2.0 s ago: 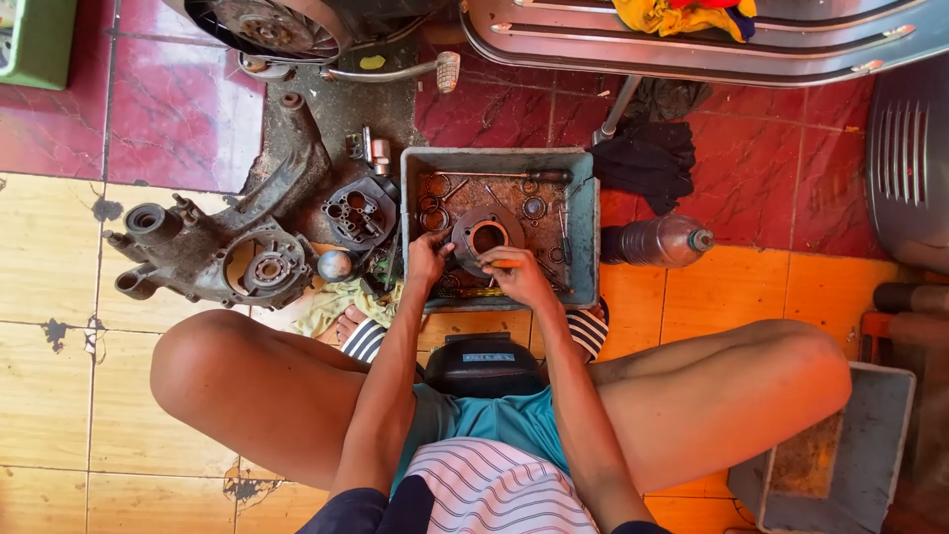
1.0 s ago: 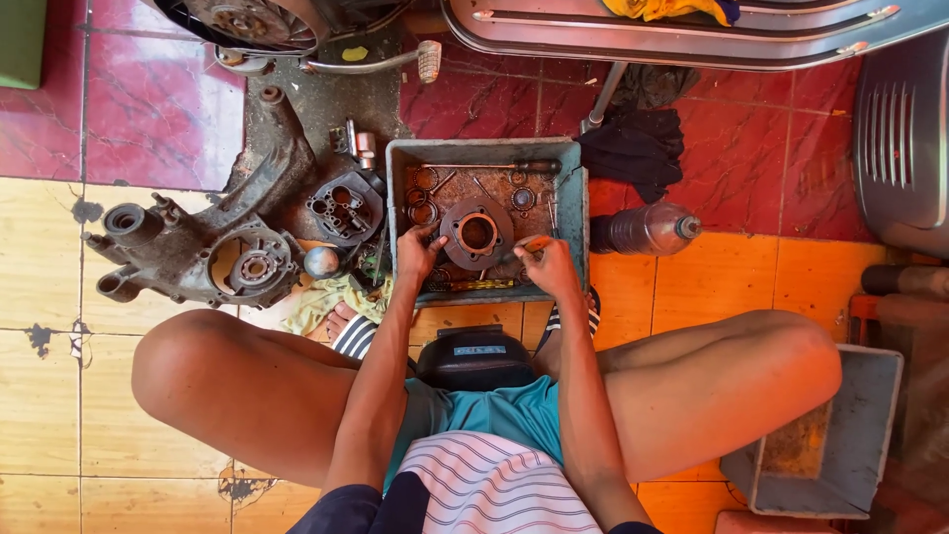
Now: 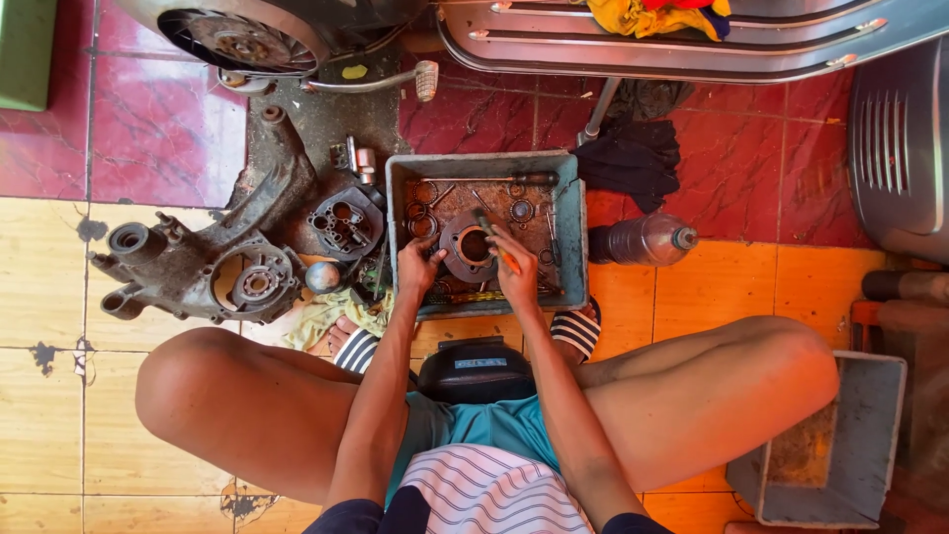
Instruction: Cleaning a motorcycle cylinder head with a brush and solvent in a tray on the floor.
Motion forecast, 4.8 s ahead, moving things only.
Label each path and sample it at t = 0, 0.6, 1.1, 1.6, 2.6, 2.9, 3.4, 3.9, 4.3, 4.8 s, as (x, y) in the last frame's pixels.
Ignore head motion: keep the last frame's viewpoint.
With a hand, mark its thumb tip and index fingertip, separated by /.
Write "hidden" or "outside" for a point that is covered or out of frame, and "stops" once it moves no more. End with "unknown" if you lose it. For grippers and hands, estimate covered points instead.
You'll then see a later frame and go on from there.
orange-handled brush: (498, 248) (491, 241) (509, 243) (515, 251) (484, 270) (496, 249) (483, 266) (477, 256) (478, 258) (504, 247)
right hand: (492, 248)/(487, 233) (486, 242)/(482, 226) (501, 241)/(502, 228) (509, 247)/(508, 237) (472, 273)/(471, 268) (480, 247)/(477, 239) (467, 264)/(460, 253) (470, 256)/(462, 244) (471, 260)/(465, 246) (495, 248)/(494, 240)

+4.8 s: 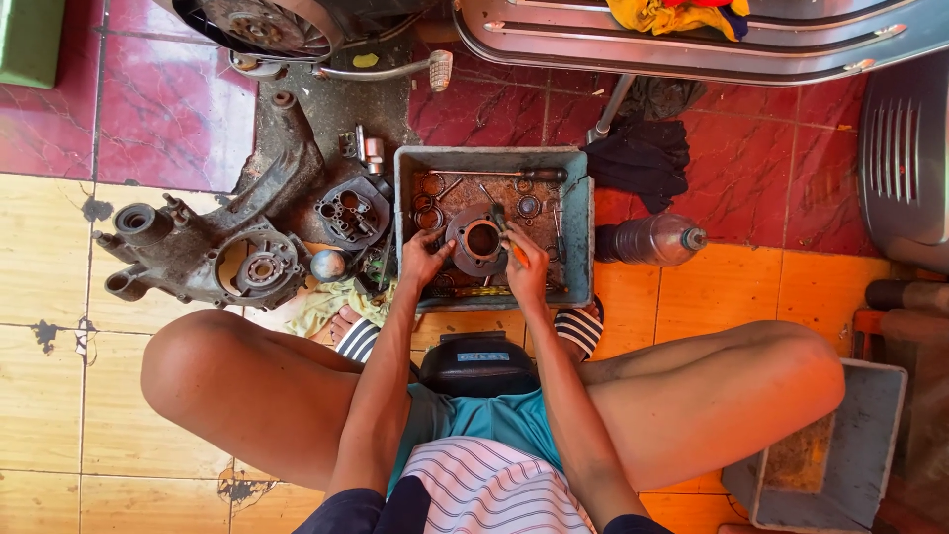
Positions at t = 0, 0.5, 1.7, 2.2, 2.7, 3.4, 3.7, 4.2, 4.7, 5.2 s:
orange-handled brush: (512, 242) (529, 249) (498, 254) (496, 252) (502, 245) (497, 253) (506, 262) (511, 256) (520, 253) (529, 248)
right hand: (502, 242)/(502, 234) (523, 247)/(521, 241) (484, 255)/(483, 244) (483, 251)/(484, 242) (493, 244)/(491, 232) (488, 251)/(488, 239) (491, 263)/(488, 256) (501, 261)/(499, 255) (511, 262)/(510, 255) (518, 248)/(516, 240)

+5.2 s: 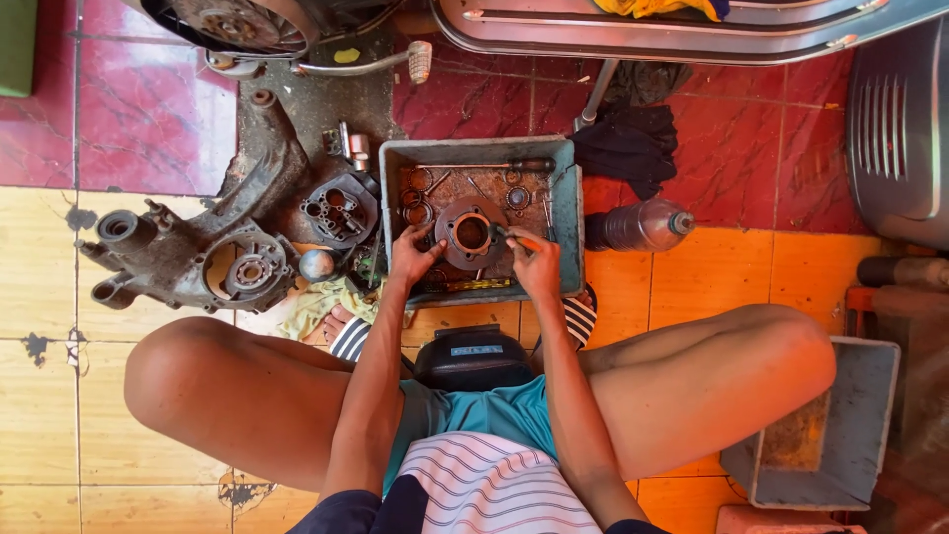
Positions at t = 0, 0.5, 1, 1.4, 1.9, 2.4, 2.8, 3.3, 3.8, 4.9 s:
orange-handled brush: (520, 239) (521, 247) (505, 260) (499, 259) (503, 247) (474, 265) (483, 253) (450, 220) (431, 221) (433, 247)
round metal engine cylinder: (472, 233) (471, 235) (472, 242) (463, 243) (455, 252) (463, 247) (469, 249) (483, 246) (482, 245) (479, 233)
left hand: (443, 245)/(432, 226) (443, 244)/(432, 226) (442, 243)/(432, 224) (442, 242)/(432, 223) (449, 238)/(440, 220) (463, 264)/(432, 220) (467, 219)/(463, 223) (448, 223)/(440, 223) (433, 228)/(422, 230) (423, 245)/(421, 244)
right hand: (510, 240)/(507, 231) (509, 245)/(510, 246) (494, 251)/(495, 248) (494, 251)/(494, 244) (506, 233)/(509, 228) (472, 255)/(469, 242) (477, 248)/(480, 226) (489, 257)/(493, 224) (491, 254)/(502, 228) (493, 252)/(504, 228)

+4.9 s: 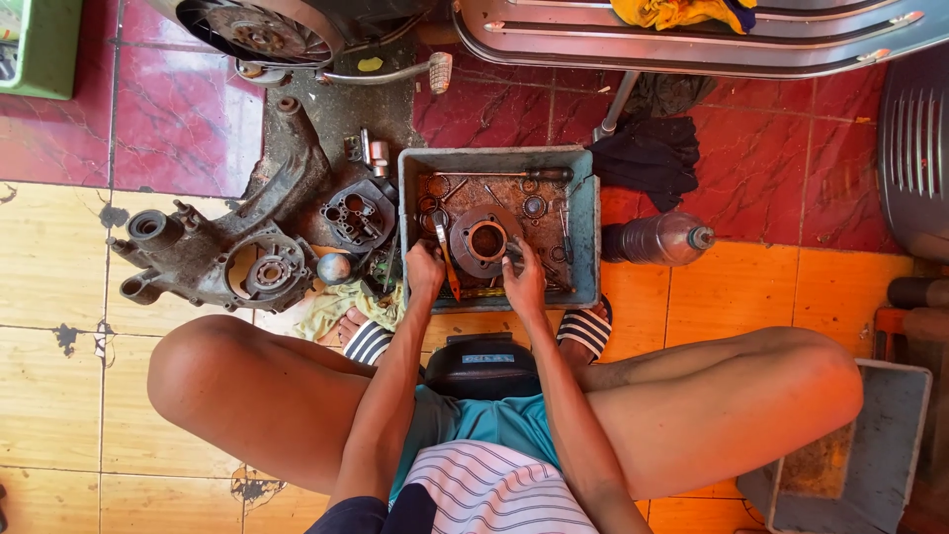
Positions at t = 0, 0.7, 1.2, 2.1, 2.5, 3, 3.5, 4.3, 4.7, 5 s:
orange-handled brush: (445, 252) (389, 227) stops
plastic solvent bottle: (657, 240) (657, 240) (524, 197) (585, 212) (595, 220) (613, 229) (645, 228) (632, 221) stops
round metal engine cylinder: (486, 240) (424, 213) stops
left hand: (436, 250)/(434, 249) (489, 223)/(467, 199) (537, 235)/(507, 162) (531, 236)/(465, 198) (517, 236)/(455, 207) (521, 241)/(468, 210) (517, 240)/(477, 216) (501, 234)/(476, 219) (498, 232)/(472, 219) (488, 237)/(464, 223)
right hand: (505, 258)/(517, 235) (556, 230)/(596, 235) (570, 212)/(558, 217) (623, 199)/(600, 195) (622, 205)/(610, 207) (636, 210)/(627, 215) (645, 210)/(665, 237) (603, 203)/(652, 219) stops

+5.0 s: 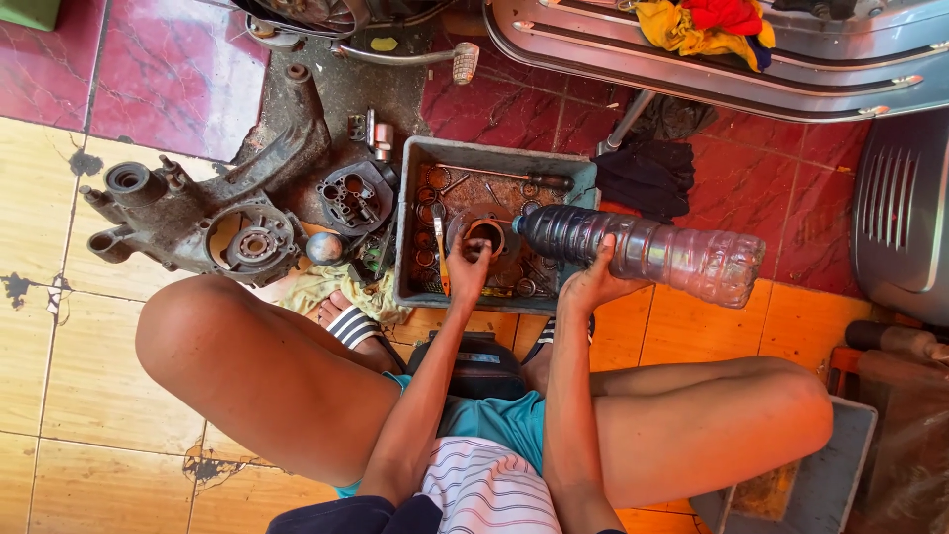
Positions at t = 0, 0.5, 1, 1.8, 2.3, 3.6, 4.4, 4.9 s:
plastic solvent bottle: (641, 249) (638, 244) (661, 245) (672, 252) (664, 252) (629, 246) (620, 244) (554, 199)
left hand: (487, 243)/(464, 225) (476, 246)/(454, 219) (505, 269)/(467, 240) (507, 274)/(482, 227) (512, 269)/(476, 221) (566, 220)/(626, 185) (663, 256)/(709, 237) (606, 212)/(633, 171)
right hand: (609, 227)/(655, 248) (600, 228)/(658, 241) (613, 232)/(680, 245) (643, 238)/(686, 253) (651, 237)/(673, 254) (661, 238)/(635, 236) (687, 256)/(672, 249) (670, 280)/(659, 271)

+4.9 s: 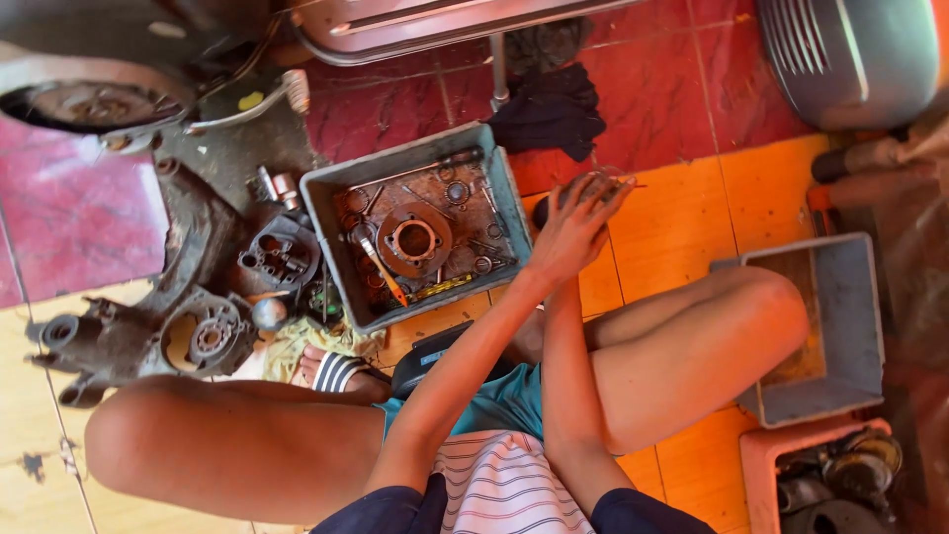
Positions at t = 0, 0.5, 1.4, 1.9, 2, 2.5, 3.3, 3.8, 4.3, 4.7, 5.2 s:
orange-handled brush: (383, 268) (383, 268) (432, 233) (438, 239) (449, 243) (515, 234) (496, 251) (509, 246) (494, 255) (474, 263) (458, 250)
plastic solvent bottle: (552, 211) (571, 189) (649, 260) stops
round metal engine cylinder: (414, 240) (414, 240) (414, 240) (414, 240) (414, 240) (414, 240) (484, 242) (487, 243) stops
left hand: (607, 223)/(633, 182) (586, 216)/(612, 181) (434, 234)/(428, 229) (435, 226)/(434, 229) (446, 227)/(445, 229) (464, 233)/(462, 230) (456, 250)/(449, 235) (452, 251)/(447, 235) (443, 252)/(447, 237) (436, 253)/(438, 241) (435, 253)/(438, 239)
right hand: (673, 291)/(663, 282) (533, 230)/(531, 226) (447, 291)/(450, 264) (452, 289)/(448, 239) (455, 279)/(453, 245) (515, 237)/(511, 230) (485, 248)/(482, 240) (501, 245)/(498, 238) (483, 252)/(479, 245) (463, 261)/(460, 256) (451, 245)/(449, 240)

